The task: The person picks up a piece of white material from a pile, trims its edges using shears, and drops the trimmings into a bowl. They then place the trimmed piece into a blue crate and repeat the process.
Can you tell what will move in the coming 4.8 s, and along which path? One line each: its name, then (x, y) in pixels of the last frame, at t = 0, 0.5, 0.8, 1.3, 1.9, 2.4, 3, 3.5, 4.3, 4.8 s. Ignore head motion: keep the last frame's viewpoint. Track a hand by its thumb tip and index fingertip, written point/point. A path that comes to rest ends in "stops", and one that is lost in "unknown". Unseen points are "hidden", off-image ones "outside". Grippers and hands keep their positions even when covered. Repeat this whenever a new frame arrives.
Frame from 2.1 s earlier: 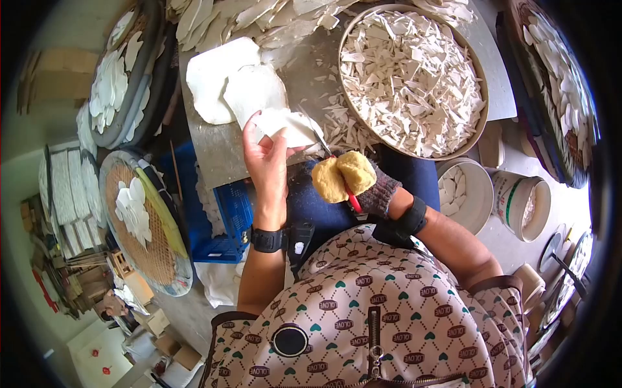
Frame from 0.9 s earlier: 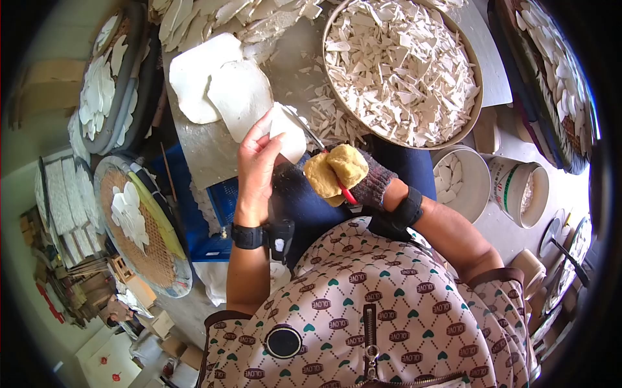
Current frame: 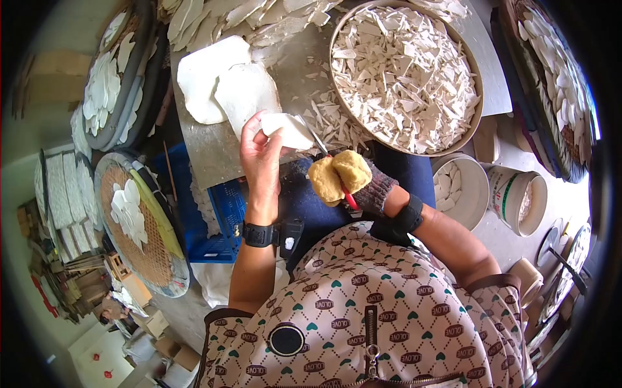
shears with yellow padded handles: (334, 168) (343, 174) (340, 181) (347, 180) (341, 179) (345, 174) (341, 167) (332, 168) (330, 162) (327, 163)
small white slice: (288, 131) (294, 127) (396, 133) hidden hidden hidden hidden hidden hidden hidden
large oval white slice: (247, 95) (247, 95) (247, 95) (247, 95) (239, 105) (249, 125) (260, 127) (261, 134) (265, 133) (268, 140)
left hand: (280, 131)/(263, 113) (287, 126)/(277, 104) (401, 129)/(391, 87) (237, 153)/(233, 145) (227, 128)/(228, 119) (226, 152)/(225, 143) (243, 146)/(212, 131) (260, 143)/(228, 132) (264, 141)/(226, 122) (265, 147)/(232, 123)
right hand: (324, 190)/(319, 180) (336, 182)/(332, 174) (333, 186)/(330, 188) (340, 200)/(334, 189) (334, 202)/(329, 191) (344, 186)/(333, 178) (346, 176)/(330, 168) (322, 195)/(314, 180) (322, 194)/(316, 177) (316, 183)/(313, 175)

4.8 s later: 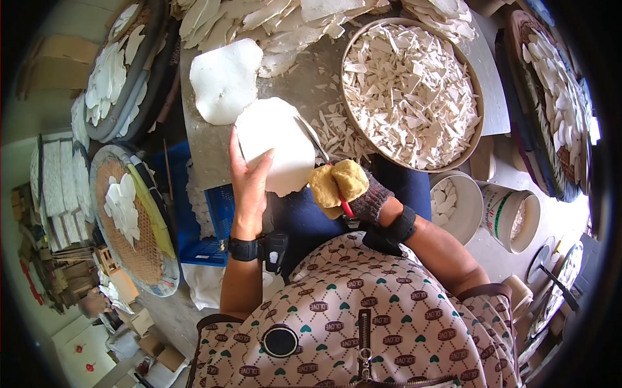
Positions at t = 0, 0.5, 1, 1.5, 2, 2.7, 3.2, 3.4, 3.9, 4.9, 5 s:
shears with yellow padded handles: (332, 173) (334, 173) (338, 175) (344, 171) (342, 173) (341, 170) (344, 174) (351, 171) (389, 181) (411, 186) (411, 186)
large oval white slice: (276, 145) (282, 152) (283, 162) (277, 147) (272, 144) (275, 148) (282, 150) (290, 151) (328, 126) (372, 152) (369, 149)
left hand: (273, 153)/(242, 126) (279, 159)/(252, 131) (278, 167)/(259, 128) (253, 167)/(231, 152) (266, 166)/(232, 146) (263, 168)/(234, 141) (266, 169)/(241, 138) (269, 168)/(245, 130) (324, 141)/(283, 113) (355, 176)/(336, 134) (353, 173)/(328, 132)
right hand: (320, 191)/(318, 183) (323, 191)/(321, 185) (329, 188)/(327, 183) (334, 189)/(326, 181) (333, 184)/(324, 184) (330, 191)/(323, 182) (336, 185)/(328, 183) (341, 180)/(333, 180) (373, 205)/(371, 190) (394, 199)/(399, 183) (396, 198)/(395, 186)

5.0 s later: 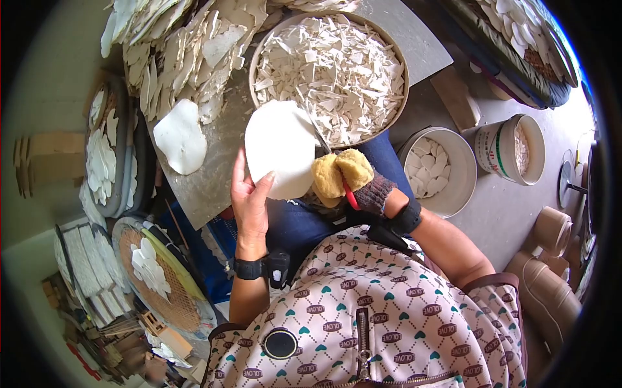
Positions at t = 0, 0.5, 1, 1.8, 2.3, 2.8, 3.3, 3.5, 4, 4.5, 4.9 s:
shears with yellow padded handles: (336, 163) (332, 164) (325, 166) (321, 167) (319, 169) (325, 169) (325, 175) (315, 180) (310, 188) (302, 204) (295, 217)
large oval white slice: (280, 148) (275, 152) (269, 162) (254, 154) (250, 157) (211, 152) (225, 169) (236, 172) (109, 170) hidden hidden
left hand: (271, 173)/(247, 149) (270, 173)/(243, 147) (258, 178)/(242, 145) (237, 167)/(218, 147) (231, 166)/(216, 143) (198, 185)/(199, 180) (202, 183)/(185, 161) (211, 181)/(200, 160) (108, 191)/(110, 184) unknown
right hand: (325, 180)/(319, 169) (323, 183)/(319, 173) (318, 187)/(314, 178) (316, 189)/(309, 182) (313, 193)/(309, 184) (325, 184)/(315, 175) (325, 192)/(312, 181) (319, 189)/(306, 187) (311, 200)/(303, 199) unknown

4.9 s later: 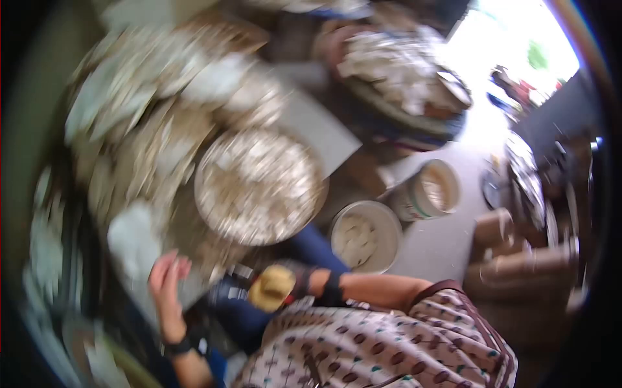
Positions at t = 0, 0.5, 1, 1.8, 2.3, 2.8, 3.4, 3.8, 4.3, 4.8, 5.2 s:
shears with yellow padded handles: (267, 284) (275, 287) (274, 272) (280, 273) (275, 271) (272, 259) (274, 255) (270, 259) (270, 264) (270, 262) (245, 258)
lobed white slice with brown edges: hidden hidden hidden hidden hidden hidden (158, 94) (139, 141) (161, 176) (162, 188) (177, 235)
bunch of white slices: hidden hidden hidden hidden hidden hidden (145, 108) (140, 202) (149, 212) stops
left hand: (187, 243)/(188, 234) (229, 253)/(216, 237) (141, 363)/(81, 223) (111, 340)/(53, 248) unknown
right hand: (275, 289)/(263, 276) (283, 298)/(271, 290) (272, 283)/(263, 278) (275, 278)/(265, 276) (274, 282)/(265, 275) (275, 271)/(264, 265) (277, 274)/(267, 264) (272, 274)/(261, 264) (271, 276)/(262, 268) (267, 262)/(260, 261) (248, 267)/(238, 266)

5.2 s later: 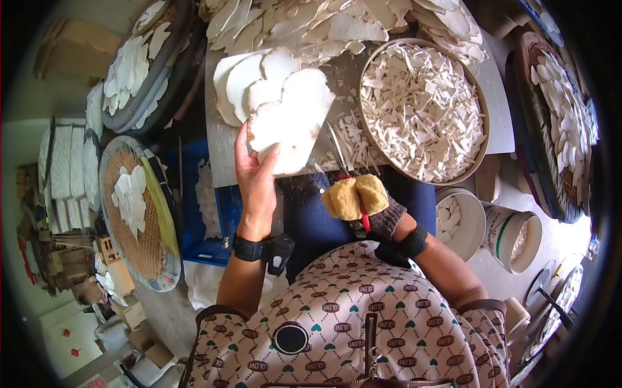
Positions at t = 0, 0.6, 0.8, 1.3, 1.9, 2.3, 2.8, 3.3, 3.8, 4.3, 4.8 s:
shears with yellow padded handles: (351, 185) (345, 190) (342, 188) (341, 179) (351, 223) (375, 192) (350, 183) (355, 183) (356, 181) stops
lobed white slice with brown edges: (290, 123) (296, 144) (296, 141) (294, 151) (270, 106) stops
small rounded white piece: hidden hidden hidden (342, 121) (342, 121) (321, 117) (310, 137) (321, 142) (324, 152) (328, 152) (320, 138)
left hand: (279, 148)/(252, 121) (291, 157)/(267, 130) (291, 155)/(272, 128) (297, 156)/(282, 127) (339, 127)/(317, 112) (319, 121)/(304, 110) (310, 140)/(291, 115) (324, 146)/(313, 120) (325, 155)/(315, 126) (328, 152)/(314, 121) (309, 140)/(303, 124)
right hand: (349, 196)/(338, 189) (334, 212)/(326, 200) (335, 198)/(325, 198) (332, 190)/(327, 191) (348, 224)/(344, 216) (371, 194)/(363, 192) (337, 204)/(332, 188) (342, 202)/(335, 189) (343, 200)/(340, 189) (350, 193)/(344, 186) (348, 195)/(342, 189)

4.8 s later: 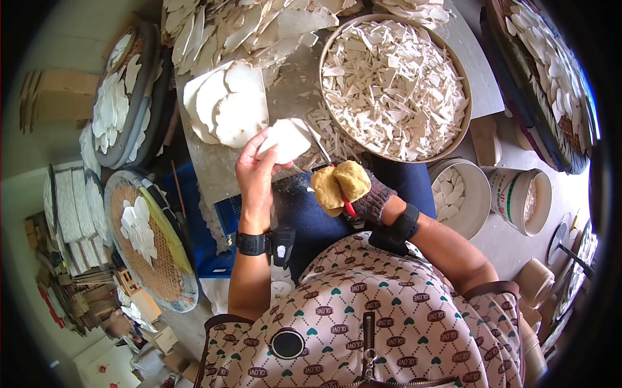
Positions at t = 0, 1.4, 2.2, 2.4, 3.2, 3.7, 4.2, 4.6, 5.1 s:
shears with yellow padded handles: (335, 174) (332, 179) (337, 180) (343, 186) (363, 198) (339, 195) (340, 195) (342, 193) (332, 188)
lobed white slice with brown edges: (240, 118) (240, 118) (240, 118) (240, 118) (240, 118) (240, 118) (235, 120) (230, 146) (246, 139)
left hand: (275, 146)/(268, 130) (284, 143)/(275, 124) (279, 146)/(263, 129) (278, 148)/(265, 127) (440, 132)/(447, 105) (231, 176)/(231, 166) (227, 140)/(222, 136) (215, 170)/(217, 167) (235, 159)/(233, 149)
right hand: (325, 191)/(319, 187) (324, 194)/(320, 192) (330, 197)/(319, 192) (333, 194)/(331, 193) (356, 203)/(350, 199) (337, 218)/(330, 208) (337, 217)/(333, 208) (337, 215)/(334, 207) (332, 204)/(319, 196)

